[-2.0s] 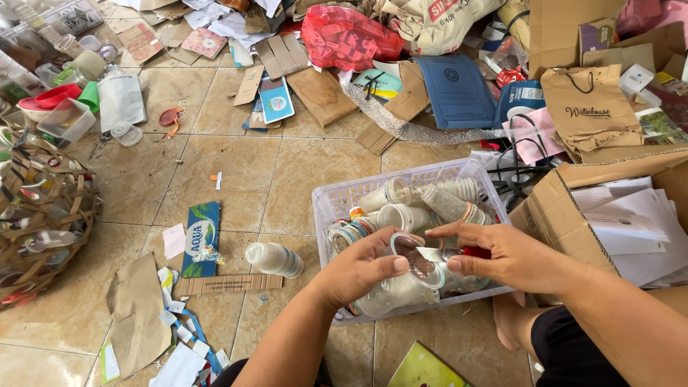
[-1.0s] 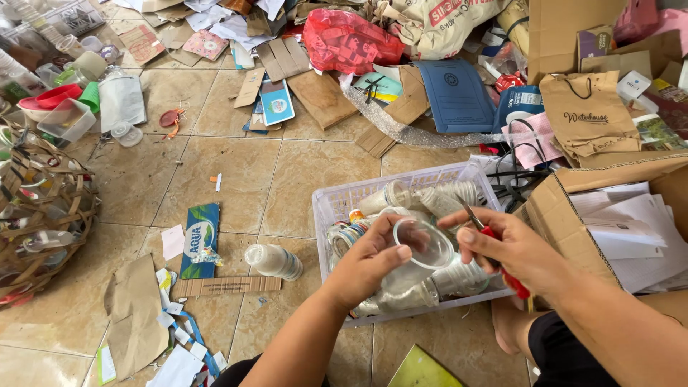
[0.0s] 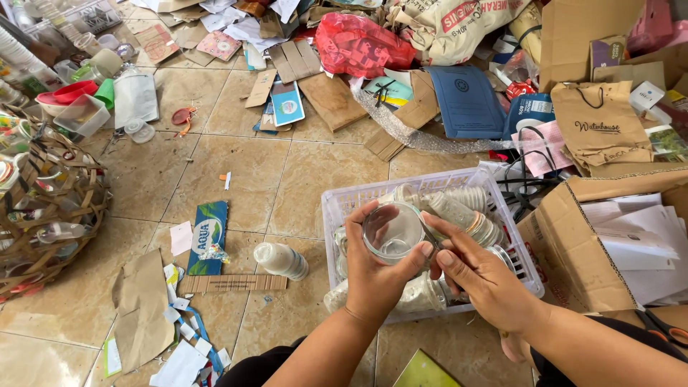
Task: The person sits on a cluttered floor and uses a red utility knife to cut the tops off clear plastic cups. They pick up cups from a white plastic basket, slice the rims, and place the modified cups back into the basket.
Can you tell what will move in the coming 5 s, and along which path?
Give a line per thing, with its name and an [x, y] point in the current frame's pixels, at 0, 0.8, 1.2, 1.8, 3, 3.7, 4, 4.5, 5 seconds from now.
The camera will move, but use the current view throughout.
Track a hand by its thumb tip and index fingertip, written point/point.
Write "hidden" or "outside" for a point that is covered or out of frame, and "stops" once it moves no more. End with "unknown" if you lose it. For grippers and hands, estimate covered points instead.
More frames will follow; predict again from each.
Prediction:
red utility knife: [454, 264] [465, 261] [482, 244] [484, 239] [484, 235] [484, 237] [484, 235] [487, 233] [494, 234]
small clear plastic cup: [393, 233] [404, 236] [418, 237] [420, 221] [253, 253] [274, 253] [278, 256] [280, 255] [272, 258]
left hand: [423, 250]/[377, 206] [439, 253]/[388, 205] [430, 258]/[401, 201] [401, 225]/[388, 203] [275, 252]/[243, 257] [278, 254]/[262, 236] [283, 254]/[268, 243] [285, 253]/[270, 241] [345, 243]/[332, 222]
right hand: [442, 256]/[424, 217] [452, 237]/[429, 213] [453, 244]/[444, 214] [448, 228]/[445, 214] [455, 219]/[444, 225] [452, 224]/[445, 228] [451, 223]/[444, 228] [453, 223]/[448, 227] [456, 220]/[459, 222]

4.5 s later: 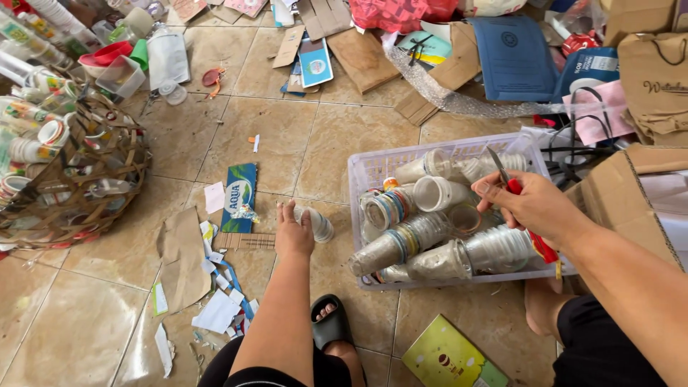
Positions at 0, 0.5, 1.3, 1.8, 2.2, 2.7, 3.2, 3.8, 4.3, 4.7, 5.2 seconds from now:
red utility knife: [519, 200] [528, 201] [486, 226] [481, 227] [480, 226] [526, 224] [490, 225] [493, 223] [491, 220] [485, 215] [485, 217]
tall cloudy plastic cup: [441, 262] [441, 262] [452, 242] [451, 240] [451, 236] [445, 198] [435, 228] [444, 231] [438, 220] [436, 215] [434, 210]
left hand: [306, 214]/[292, 202] [365, 207]/[353, 185] [475, 265]/[449, 222] [473, 258]/[449, 221] [473, 258]/[449, 221] [475, 223]/[432, 162] [453, 218]/[428, 185] [437, 196]/[431, 190] [444, 199]/[419, 182] [457, 196]/[416, 184] [455, 195]/[413, 181]
right hand: [482, 187]/[476, 192] [486, 185]/[489, 188] [470, 247]/[474, 239] [468, 243]/[475, 242] [468, 243]/[474, 242] [512, 180]/[484, 176] [483, 229]/[463, 185] [469, 224]/[461, 186] [470, 220]/[462, 180] [468, 207]/[460, 180] [470, 203]/[456, 178]

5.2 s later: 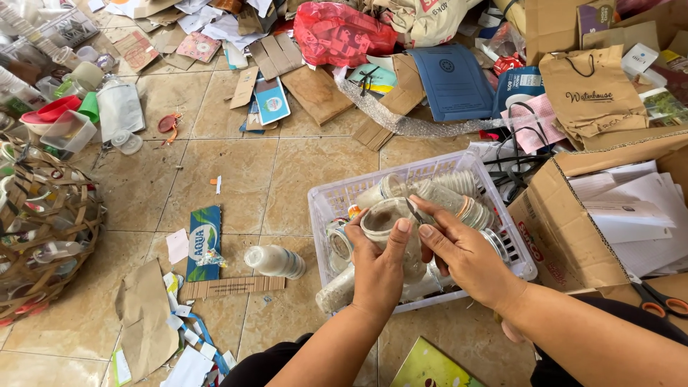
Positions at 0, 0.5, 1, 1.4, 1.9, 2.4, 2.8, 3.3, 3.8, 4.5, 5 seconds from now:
red utility knife: [442, 239] [449, 252] [454, 251] [456, 251] [460, 250] [462, 251] [463, 248] [466, 247] [466, 248] [459, 252] [444, 241]
tall cloudy plastic cup: [396, 236] [402, 236] [405, 236] [407, 239] [407, 238] [406, 238] [407, 240] [410, 242] [409, 251] [403, 234] [389, 231]
left hand: [411, 221]/[373, 211] [413, 226]/[382, 208] [416, 230]/[381, 209] [418, 232]/[386, 209] [420, 236]/[388, 210] [415, 233]/[387, 206] [413, 236]/[388, 205] [410, 238]/[392, 204] [410, 247]/[400, 207] [381, 216]/[381, 190] [420, 239]/[377, 196]
right hand: [426, 227]/[411, 204] [438, 220]/[419, 197] [440, 219]/[420, 198] [443, 219]/[421, 197] [443, 217]/[422, 199] [443, 217]/[422, 197] [447, 216]/[424, 197] [449, 214]/[426, 199] [448, 216]/[424, 202] [442, 213]/[421, 196] [431, 231]/[413, 202]

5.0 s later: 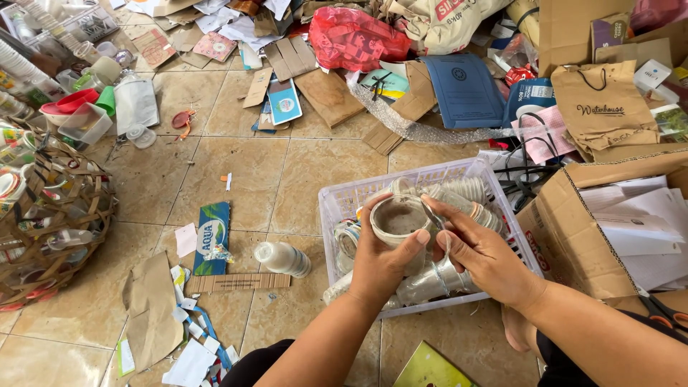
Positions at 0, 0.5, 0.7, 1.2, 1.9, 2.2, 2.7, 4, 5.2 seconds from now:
red utility knife: [457, 243] [458, 248] [459, 249] [466, 252] [469, 251] [471, 251] [472, 249] [462, 242] [457, 245]
tall cloudy plastic cup: [403, 231] [406, 232] [407, 234] [408, 235] [408, 236] [413, 240] [416, 243] [399, 235] [399, 243]
left hand: [434, 240]/[392, 196] [436, 245]/[396, 198] [433, 244]/[397, 198] [433, 246]/[401, 198] [428, 250]/[400, 200] [428, 251]/[401, 199] [432, 255]/[412, 204] [420, 247]/[394, 202] [422, 266]/[401, 213]
right hand: [445, 232]/[428, 204] [447, 227]/[426, 203] [449, 227]/[426, 201] [452, 222]/[428, 200] [449, 223]/[423, 202] [452, 220]/[424, 200] [455, 218]/[427, 201] [444, 239]/[423, 209] [438, 236]/[414, 215]

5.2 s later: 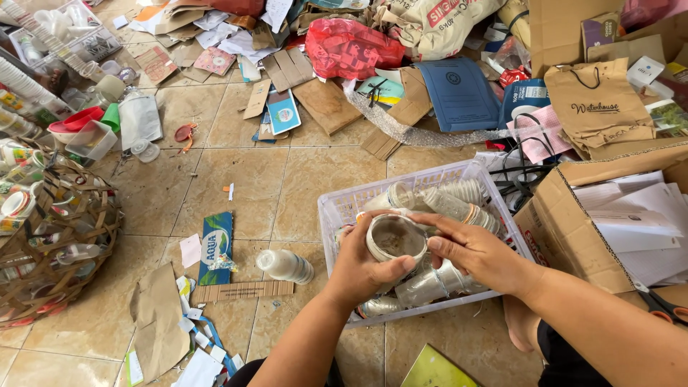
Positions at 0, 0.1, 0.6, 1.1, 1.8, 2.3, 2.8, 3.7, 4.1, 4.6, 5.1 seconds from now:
red utility knife: [454, 246] [456, 243] [458, 246] [447, 249] [448, 245] [449, 243] [452, 246] [458, 233] [453, 239] [468, 227] [472, 230]
tall cloudy plastic cup: [396, 246] [396, 245] [395, 252] [389, 237] [388, 235] [393, 238] [393, 239] [395, 241] [396, 243] [395, 265] [434, 297]
left hand: [418, 268]/[397, 216] [418, 261]/[398, 212] [406, 252]/[395, 216] [412, 239]/[371, 213] [419, 245]/[366, 209] [418, 250]/[372, 211] [421, 255]/[377, 208] [418, 254]/[380, 217] [418, 262]/[384, 221] [370, 233]/[400, 224] [402, 234]/[482, 267]
right hand: [434, 238]/[410, 218] [438, 236]/[413, 216] [440, 232]/[415, 213] [434, 245]/[415, 215] [433, 246]/[416, 219] [431, 240]/[412, 218] [438, 247]/[417, 217] [444, 224]/[424, 207] [440, 243]/[419, 222] [449, 223]/[439, 200] [430, 236]/[435, 221]

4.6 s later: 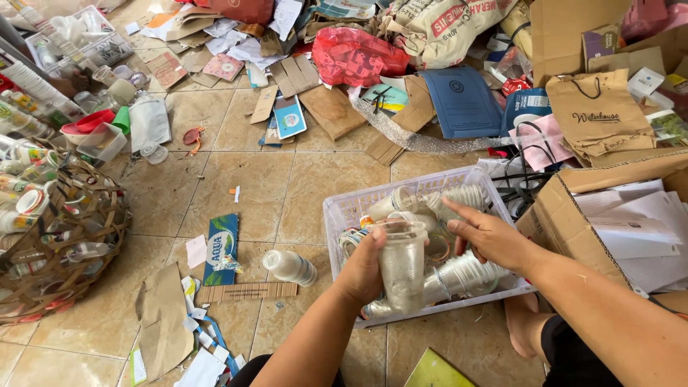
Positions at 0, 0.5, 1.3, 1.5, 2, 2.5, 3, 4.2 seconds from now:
red utility knife: [473, 229] [477, 231] [484, 236] [469, 249] [463, 242] [458, 237] [462, 223] [476, 239]
tall cloudy plastic cup: [402, 263] [441, 295] [387, 234] [401, 234] [408, 224] [415, 236] [400, 225] [354, 213]
left hand: [379, 232]/[407, 224] [409, 234]/[487, 266] [339, 196]/[390, 197] [354, 196]/[410, 197] [369, 197]/[402, 181] [393, 220]/[402, 203] [411, 247]/[390, 193] [323, 212]/[322, 205]
right hand: [454, 224]/[444, 203] [435, 238]/[439, 224] [459, 187]/[442, 180] [449, 220]/[430, 189] [447, 231]/[431, 193] [444, 232]/[426, 199] [455, 214]/[439, 187] [453, 213]/[443, 215]

